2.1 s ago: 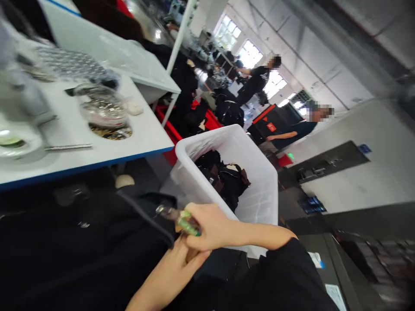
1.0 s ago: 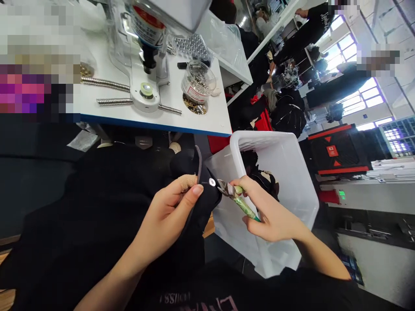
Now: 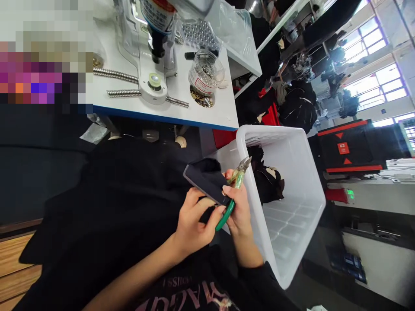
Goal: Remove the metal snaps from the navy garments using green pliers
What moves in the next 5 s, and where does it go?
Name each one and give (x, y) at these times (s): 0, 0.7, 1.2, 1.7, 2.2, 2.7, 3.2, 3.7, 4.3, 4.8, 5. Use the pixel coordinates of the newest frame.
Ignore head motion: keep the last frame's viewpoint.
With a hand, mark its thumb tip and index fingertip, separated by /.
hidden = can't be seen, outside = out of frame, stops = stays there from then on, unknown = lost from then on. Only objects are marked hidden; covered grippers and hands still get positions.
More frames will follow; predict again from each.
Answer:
green-handled pliers: (236, 184) (224, 195) (241, 199) (240, 200) (228, 199) (227, 198) (224, 201) (224, 199) (229, 211) stops
navy garment with metal snap: (130, 199) (151, 192) (145, 197) (144, 195) (143, 198) (148, 193) (152, 189) (152, 185) (153, 190) stops
left hand: (216, 207)/(219, 203) (211, 172)/(213, 169) (205, 186)/(200, 176) (206, 184)/(204, 186) (206, 185)/(204, 179) (215, 193)/(215, 188) (214, 191)/(213, 187) (212, 193)/(213, 183) (235, 250)/(237, 224) (236, 246)/(236, 225) (236, 248)/(236, 227)
right hand: (224, 186)/(229, 178) (233, 191)/(219, 189) (234, 216)/(242, 185) (234, 218)/(248, 183) (223, 219)/(245, 181) (221, 213)/(238, 177) (216, 212)/(222, 186) (218, 210)/(220, 188) (227, 223)/(230, 213) stops

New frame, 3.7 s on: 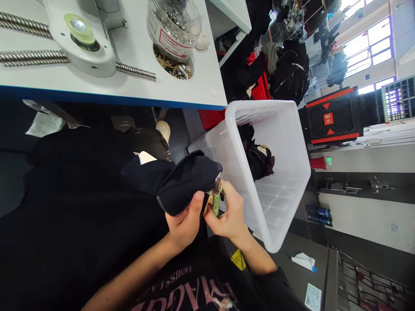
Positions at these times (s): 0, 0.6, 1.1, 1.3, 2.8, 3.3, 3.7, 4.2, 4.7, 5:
green-handled pliers: (217, 196) (223, 206) (223, 207) (223, 207) (226, 204) (226, 197) (247, 196) (238, 194) stops
navy garment with metal snap: (113, 203) (121, 203) (120, 204) (119, 204) (118, 202) (117, 210) (104, 221) (87, 227) (64, 234) (58, 232)
left hand: (200, 195)/(201, 182) (233, 243)/(232, 218) (233, 241)/(232, 219) (234, 242)/(232, 221) (246, 257)/(233, 202) (199, 182)/(198, 182) (200, 186)/(191, 181) (203, 198)/(198, 198) (205, 203)/(197, 210) (203, 204)/(199, 212)
right hand: (211, 209)/(211, 185) (223, 223)/(225, 213) (221, 221)/(224, 213) (221, 221)/(225, 212) (224, 222)/(225, 215) (226, 214)/(225, 197) (246, 212)/(242, 182) (246, 208)/(231, 173) (240, 202)/(233, 185) (238, 202)/(232, 193)

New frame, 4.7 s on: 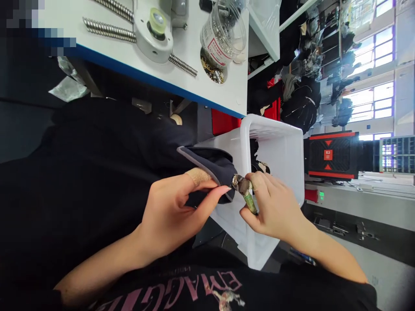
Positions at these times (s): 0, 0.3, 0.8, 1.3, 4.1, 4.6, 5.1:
green-handled pliers: (247, 194) (246, 194) (239, 196) (242, 194) (207, 196) (210, 200) (219, 190)
navy garment with metal snap: (110, 177) (106, 174) (121, 166) (122, 164) (92, 190) (104, 189) (104, 184)
left hand: (224, 189)/(219, 192) (225, 187)/(221, 194) (219, 180)/(223, 188) (221, 178)/(219, 193) (226, 229)/(229, 219) unknown
right hand: (247, 201)/(244, 184) (245, 201)/(243, 190) (234, 202)/(236, 194) (239, 195)/(239, 187) (208, 208)/(216, 200) (209, 211)/(219, 204) (218, 200)/(225, 195)

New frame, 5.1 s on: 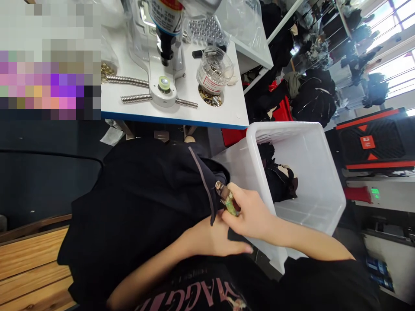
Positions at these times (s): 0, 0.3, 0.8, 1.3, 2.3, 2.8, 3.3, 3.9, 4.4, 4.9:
green-handled pliers: (228, 200) (232, 202) (227, 195) (226, 190) (229, 191) (255, 165) (241, 173) (236, 188) (273, 154) (219, 188)
navy garment with metal snap: (139, 206) (142, 198) (141, 206) (140, 208) (135, 207) (115, 222) (112, 231) (114, 229) (106, 227) (97, 221)
right hand: (229, 211)/(234, 205) (235, 210)/(235, 201) (230, 198)/(227, 195) (230, 195)/(225, 190) (236, 188)/(234, 191) (245, 166)/(235, 168) (277, 168)/(220, 180) (264, 191)/(211, 189) (295, 174)/(244, 153) (240, 204)/(218, 160)

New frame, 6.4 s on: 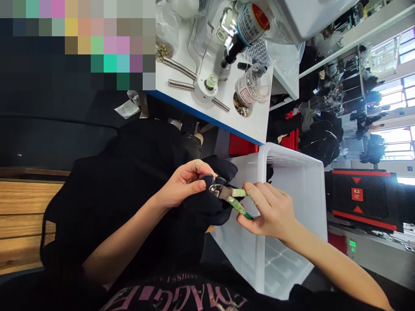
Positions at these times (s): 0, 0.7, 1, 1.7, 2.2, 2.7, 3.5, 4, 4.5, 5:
green-handled pliers: (232, 197) (235, 195) (241, 195) (234, 205) (240, 198) (239, 197) (235, 194) (215, 196) (239, 198) (233, 192)
navy garment with metal snap: (130, 186) (131, 183) (137, 184) (143, 186) (146, 184) (151, 184) (148, 182) (159, 187) (169, 179) (175, 175)
left hand: (209, 184)/(209, 178) (216, 183)/(217, 179) (252, 274)/(234, 246) (241, 240)/(240, 228) (236, 253)/(237, 236) (226, 198)/(218, 179) (228, 208)/(217, 208) (221, 155)/(209, 157) (229, 171)/(224, 168) (235, 177)/(227, 173)
right hand: (245, 206)/(242, 187) (234, 200)/(239, 197) (236, 201)/(244, 200) (225, 205)/(230, 206) (235, 208)/(243, 205) (243, 203)/(241, 203) (228, 199)/(226, 184) (214, 193)/(207, 191) (239, 209)/(231, 191) (229, 210)/(244, 184)

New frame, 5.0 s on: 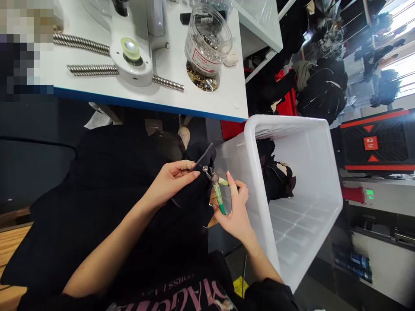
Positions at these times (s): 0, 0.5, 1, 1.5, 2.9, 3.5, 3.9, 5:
green-handled pliers: (217, 186) (217, 183) (215, 186) (213, 184) (212, 192) (212, 199) (209, 200) (212, 208)
navy garment with metal snap: (117, 194) (115, 190) (111, 191) (109, 192) (118, 182) (123, 187) (124, 189) (122, 191)
left hand: (204, 174)/(198, 169) (205, 175)/(201, 170) (206, 173)/(201, 170) (203, 170)/(202, 172) (203, 170)/(203, 178) (201, 183)/(204, 180) (205, 185)/(207, 182) (202, 198)/(208, 196)
right hand: (217, 206)/(228, 173) (219, 204)/(228, 170) (216, 202)/(218, 178) (213, 200)/(217, 177) (205, 208)/(216, 195) (212, 196)/(218, 198) (195, 223)/(212, 196) (204, 221)/(209, 209)

